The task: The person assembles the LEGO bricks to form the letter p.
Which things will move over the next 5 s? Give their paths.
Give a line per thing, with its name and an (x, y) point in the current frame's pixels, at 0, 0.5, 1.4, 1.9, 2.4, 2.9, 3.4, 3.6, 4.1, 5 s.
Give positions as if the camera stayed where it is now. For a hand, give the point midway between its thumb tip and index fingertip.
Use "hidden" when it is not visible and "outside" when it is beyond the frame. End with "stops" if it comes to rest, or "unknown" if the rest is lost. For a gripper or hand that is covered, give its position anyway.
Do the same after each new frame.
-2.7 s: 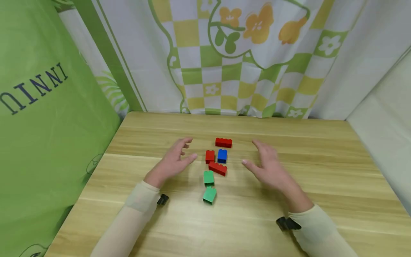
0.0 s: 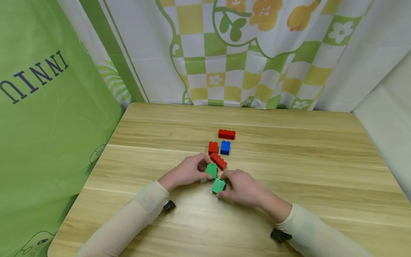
green square brick: (211, 171) (210, 174) (210, 179) (210, 181) stops
green square brick: (218, 186) (224, 188) (217, 173) (214, 173) stops
left hand: (215, 170) (213, 174) (211, 177) stops
right hand: (221, 188) (227, 187) (219, 173) (217, 174) (216, 174) (214, 173) stops

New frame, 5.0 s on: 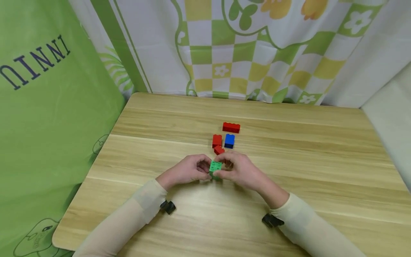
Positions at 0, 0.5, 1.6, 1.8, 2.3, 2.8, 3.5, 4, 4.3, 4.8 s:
green square brick: (215, 177) (215, 177) (215, 178) (215, 178) (215, 175) (215, 171) stops
green square brick: (216, 168) (214, 169) (215, 169) (215, 170) (215, 167) (215, 162) (217, 159) (217, 161) stops
long red brick: (220, 151) (220, 151) (222, 155) (222, 155) (223, 155) (231, 146) (229, 145) (225, 152) stops
left hand: (215, 172) (216, 171) (215, 168) (216, 168) (216, 166) (215, 161) (218, 158) stops
right hand: (216, 169) (221, 157) (227, 155) (227, 155) (229, 157) (237, 151) (231, 146) (227, 155) stops

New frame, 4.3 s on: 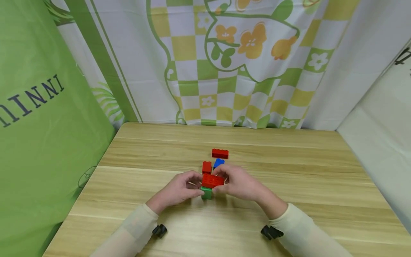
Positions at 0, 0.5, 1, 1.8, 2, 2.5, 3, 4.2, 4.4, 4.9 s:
right hand: (215, 183) (215, 184) (215, 185) (216, 187) (216, 188) (215, 187) (215, 188) (222, 169) (221, 166) (213, 164)

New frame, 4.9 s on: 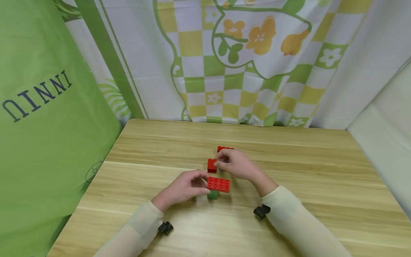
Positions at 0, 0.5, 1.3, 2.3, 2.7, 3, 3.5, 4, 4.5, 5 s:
blue square brick: (224, 163) (224, 163) (224, 163) (225, 166) (225, 166) (225, 167) (223, 167) (223, 172) (221, 177) (218, 179)
right hand: (218, 162) (223, 158) (228, 162) (228, 167) (228, 168) (228, 167) (226, 165) (225, 169) (223, 177) (220, 179)

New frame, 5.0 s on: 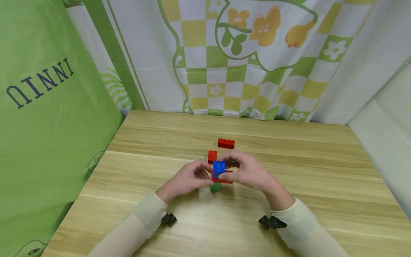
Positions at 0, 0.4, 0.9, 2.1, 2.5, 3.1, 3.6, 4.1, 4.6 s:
right hand: (221, 169) (220, 171) (219, 173) (219, 173) (218, 173) (224, 152) (218, 152) (215, 153) (215, 157)

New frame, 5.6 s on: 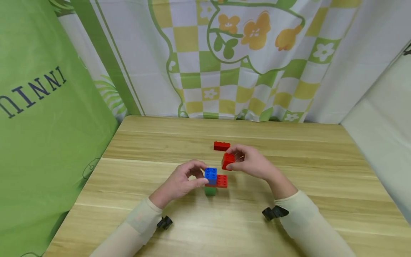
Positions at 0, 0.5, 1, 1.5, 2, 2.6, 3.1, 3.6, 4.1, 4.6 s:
red square brick: (228, 161) (232, 172) (230, 174) stops
right hand: (228, 161) (232, 172) (230, 175) (229, 177) (229, 179) (228, 178) (228, 174) (232, 149) (229, 141) (228, 141)

